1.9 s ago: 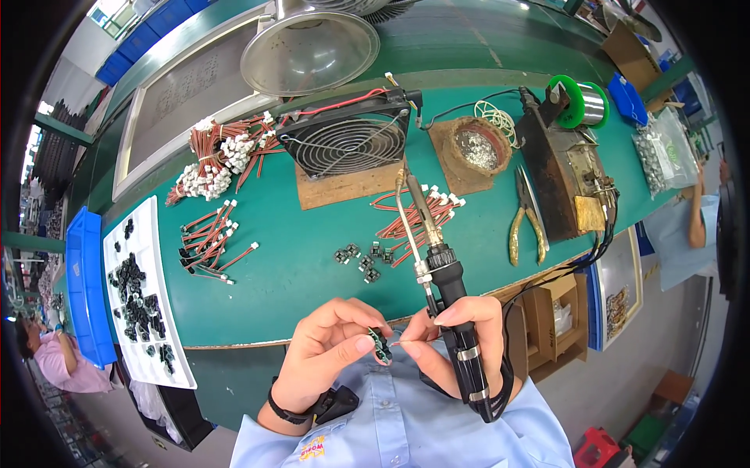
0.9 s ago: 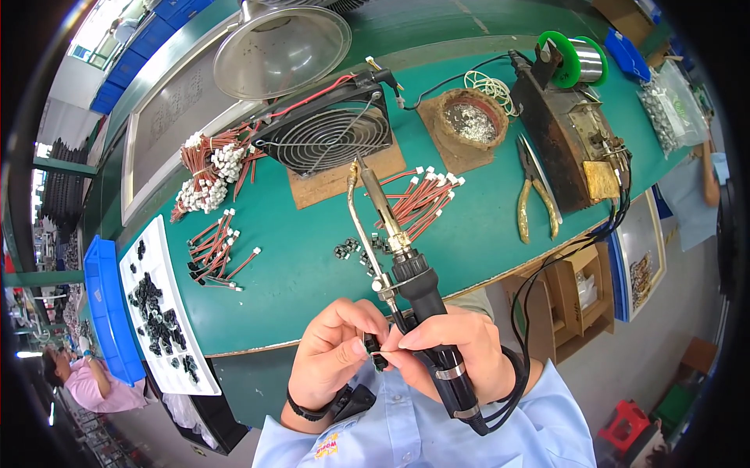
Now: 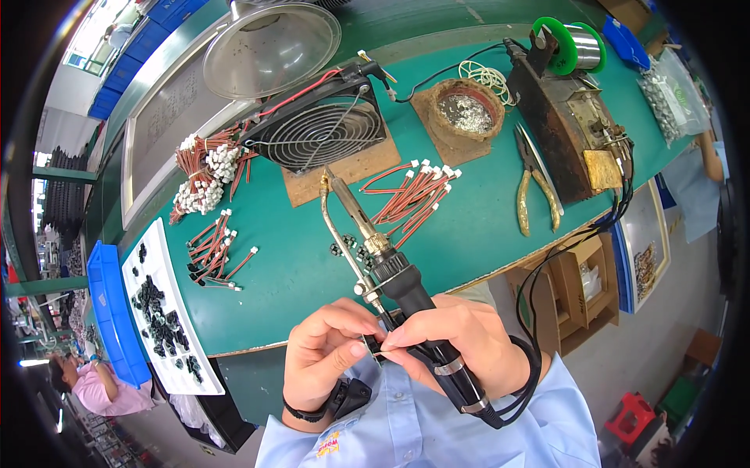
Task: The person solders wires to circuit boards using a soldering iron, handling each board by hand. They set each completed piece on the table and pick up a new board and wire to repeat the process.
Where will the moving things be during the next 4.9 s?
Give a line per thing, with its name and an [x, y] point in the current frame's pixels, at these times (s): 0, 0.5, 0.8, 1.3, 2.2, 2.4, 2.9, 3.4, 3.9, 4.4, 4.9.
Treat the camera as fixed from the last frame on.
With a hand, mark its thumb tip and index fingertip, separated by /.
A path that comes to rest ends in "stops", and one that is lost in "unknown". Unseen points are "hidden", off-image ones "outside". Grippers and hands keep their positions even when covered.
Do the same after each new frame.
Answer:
black soldering iron with solder feed tube: [408, 294] [412, 289] [402, 297] [397, 309] [472, 253] [457, 326] [444, 338] [445, 341] [444, 341] [447, 344] [506, 273]
small green circuit board: [374, 347] [375, 350] [372, 347] [370, 342] [365, 314] [345, 294] [336, 285] [337, 287] [335, 287] [337, 287] [329, 293]
red and black wire with white connector: [382, 353] [381, 354] [379, 355] [389, 328] [404, 285] [369, 258] [358, 249] [359, 252] [358, 252] [358, 249] [354, 256]
left hand: [360, 350]/[364, 333] [362, 349]/[365, 333] [360, 349]/[361, 333] [359, 342]/[356, 323] [360, 313]/[351, 303] [338, 293]/[328, 289] [337, 288]/[322, 283] [337, 288]/[324, 285] [334, 288]/[323, 284] [339, 291]/[323, 286] [323, 292]/[313, 286]
right hand: [393, 354]/[398, 330] [385, 356]/[404, 328] [393, 353]/[397, 339] [408, 362]/[388, 348] [426, 327]/[460, 265] [443, 371]/[468, 312] [437, 374]/[441, 344] [439, 371]/[441, 342] [438, 365]/[436, 347] [440, 372]/[443, 347] [477, 308]/[502, 263]

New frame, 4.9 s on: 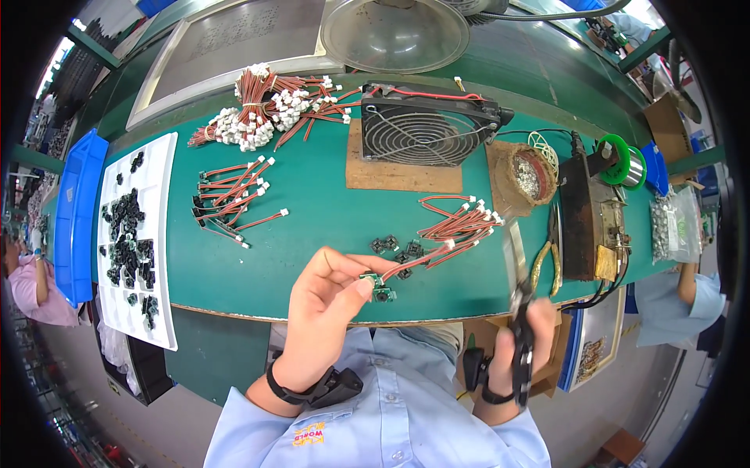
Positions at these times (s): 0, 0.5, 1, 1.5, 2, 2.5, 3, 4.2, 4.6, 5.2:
black soldering iron with solder feed tube: [521, 316] [473, 359] [451, 368] [453, 367] [528, 271] [538, 281] [541, 287] [494, 291] [467, 300] [499, 295]
small green circuit board: [379, 288] [375, 291] [374, 289] [377, 288] [380, 307] [381, 330] [384, 334] [397, 311] [408, 317] [416, 329]
red and black wire with white connector: [418, 261] [416, 265] [414, 266] [415, 264] [430, 287] [435, 316] [436, 321] [414, 279] [430, 304] [437, 299]
red and black wire with white connector: hidden hidden hidden hidden hidden hidden hidden [437, 308] [433, 333] [439, 326]
left hand: [372, 284]/[362, 275] [366, 284]/[359, 280] [370, 290]/[362, 281] [372, 291]/[364, 279] [370, 293]/[366, 288] [372, 320]/[364, 308] [373, 324]/[366, 310] [397, 321]/[401, 308] [413, 335]/[419, 326] [410, 333]/[415, 320]
right hand: [487, 339]/[521, 307] [456, 389]/[481, 361] [434, 397]/[448, 376] [438, 396]/[452, 374] [511, 278]/[538, 255] [510, 293]/[532, 272] [510, 297]/[525, 282] [442, 331]/[473, 309] [435, 344]/[449, 327] [441, 329]/[486, 315]

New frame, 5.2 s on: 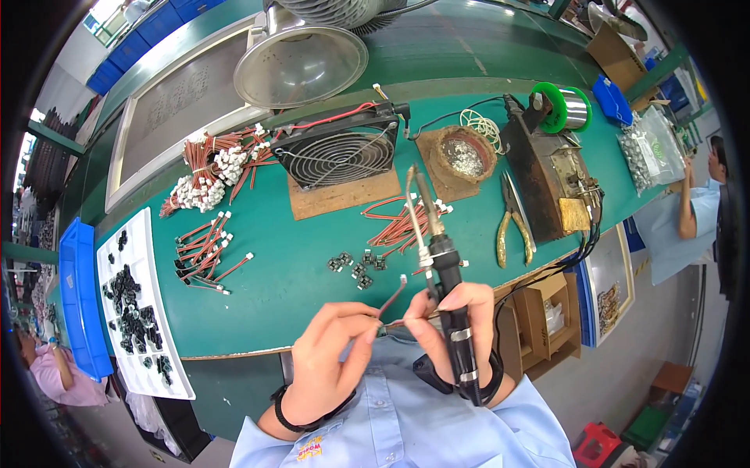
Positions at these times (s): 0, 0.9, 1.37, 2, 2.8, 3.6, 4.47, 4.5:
black soldering iron with solder feed tube: [450, 281] [427, 291] [414, 302] [412, 304] [410, 297] [408, 303] stops
small green circuit board: [380, 331] [364, 333] [363, 339] [360, 339] [357, 338] stops
red and black wire with white connector: [393, 298] [392, 318] [387, 330] [383, 330] [378, 325] [373, 336] [384, 328] [384, 329]
red and black wire with white connector: [397, 323] [383, 348] [376, 359] [378, 357] [382, 353] [374, 359] stops
left hand: [376, 336]/[375, 323] [351, 332]/[362, 305] [346, 336]/[363, 311] [343, 335]/[358, 309] [340, 335]/[350, 312] stops
right hand: [404, 326]/[438, 303] [390, 345]/[423, 327] [377, 362]/[412, 344] [380, 359]/[416, 344] [377, 354]/[412, 335] [372, 362]/[410, 347] [373, 365]/[409, 355] [373, 365]/[409, 355]

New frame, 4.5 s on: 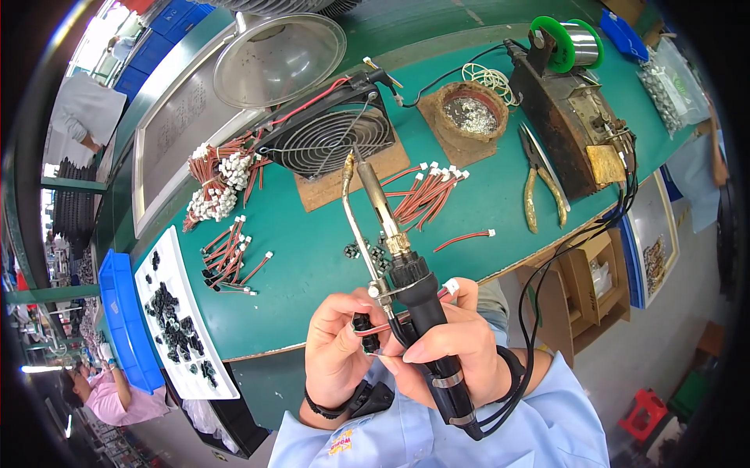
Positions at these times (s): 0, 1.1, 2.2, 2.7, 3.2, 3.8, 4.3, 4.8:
black soldering iron with solder feed tube: [421, 295] [413, 289] [411, 285] [412, 283] [411, 285] [409, 288] [406, 297] [405, 297]
red and black wire with white connector: [398, 319] [385, 328] [387, 323] [389, 325] [387, 326] [435, 283] stops
right hand: [388, 359]/[416, 351] [390, 354]/[414, 340] [394, 345]/[416, 334] [396, 347]/[417, 335] [398, 346]/[415, 334] [400, 351]/[410, 334] [401, 351]/[402, 340] [404, 351]/[405, 343]

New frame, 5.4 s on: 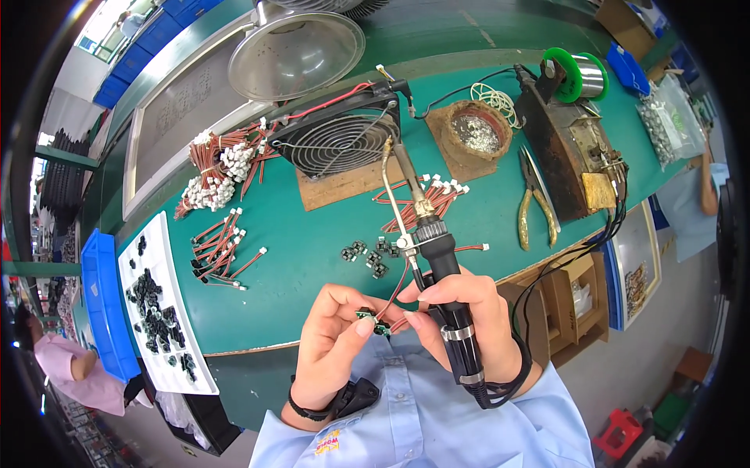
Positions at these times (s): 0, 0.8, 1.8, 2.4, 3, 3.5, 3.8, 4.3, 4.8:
black soldering iron with solder feed tube: [441, 260] [441, 345] [444, 347] [449, 351] [501, 311] [446, 353] [445, 353] [448, 353] [529, 229]
small green circuit board: [374, 322] [332, 285] [335, 286] [335, 286] [322, 290] [324, 292] [324, 292] [323, 293] [324, 309]
red and black wire with white connector: [397, 288] [337, 252] [340, 252] [339, 250] [330, 258] [328, 256] [328, 255] [322, 253] [343, 276]
red and black wire with white connector: [403, 324] [370, 261] [372, 262] [372, 261] [364, 265] [364, 265] [365, 265] [362, 264] [384, 296]
left hand: [366, 323]/[367, 305] [332, 284]/[323, 278] [332, 285]/[329, 277] [334, 286]/[328, 279] [317, 288]/[319, 284] [320, 289]/[316, 284] [322, 290]/[318, 282] [320, 293]/[315, 285] [313, 302]/[321, 297]
right hand: [408, 324]/[423, 287] [435, 379]/[444, 348] [436, 376]/[444, 348] [446, 376]/[447, 354] [482, 345]/[505, 305] [441, 381]/[437, 367] [441, 380]/[436, 366] [450, 387]/[452, 357] [509, 235]/[524, 205]

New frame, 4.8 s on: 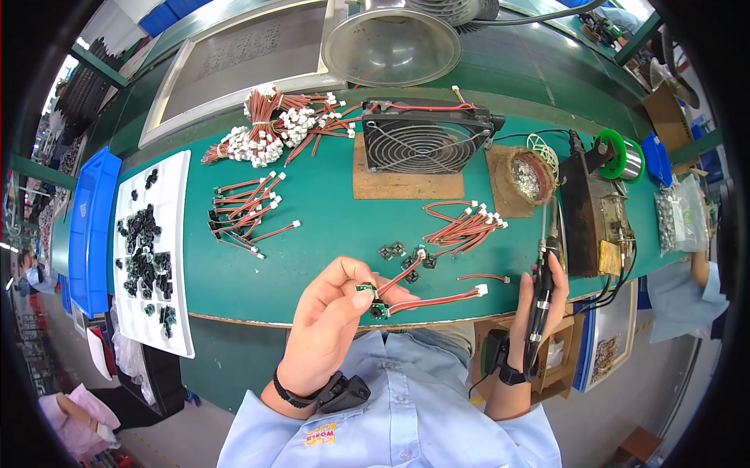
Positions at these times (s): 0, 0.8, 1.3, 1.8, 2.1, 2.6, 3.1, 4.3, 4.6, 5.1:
black soldering iron with solder feed tube: [545, 275] [536, 288] [498, 279] [499, 285] [482, 309] [464, 316] [496, 306] [502, 298] [485, 302] [462, 311]
small green circuit board: [373, 301] [214, 214] hidden hidden hidden hidden hidden hidden hidden hidden
red and black wire with white connector: [402, 274] [244, 203] hidden hidden hidden hidden hidden hidden hidden hidden
red and black wire with white connector: [437, 301] [248, 211] hidden hidden hidden hidden hidden hidden hidden hidden
red and black wire with white connector: [484, 276] [484, 276] [476, 278] [477, 297] [457, 331] [450, 338] [467, 331] [471, 334] [454, 350] [437, 353]
small green circuit board: hidden [409, 272] [409, 272] [409, 272] [409, 272] [409, 272] [409, 272] [426, 327] [420, 347] [411, 350]
left hand: [365, 291]/[371, 288] [219, 224]/[212, 212] [366, 271]/[368, 246] [421, 310]/[421, 290] [431, 333]/[427, 325] [425, 337]/[430, 330] [439, 337]/[440, 328] [419, 333]/[419, 318] [404, 336]/[417, 328] [394, 338]/[418, 333]
right hand: [526, 276]/[546, 253] [516, 304]/[538, 279] [485, 291]/[491, 282] [471, 308]/[479, 299] [448, 340]/[460, 332] [448, 354]/[452, 339] [453, 334]/[485, 325] [457, 340]/[499, 315] [435, 349]/[478, 332] [417, 353]/[450, 345]

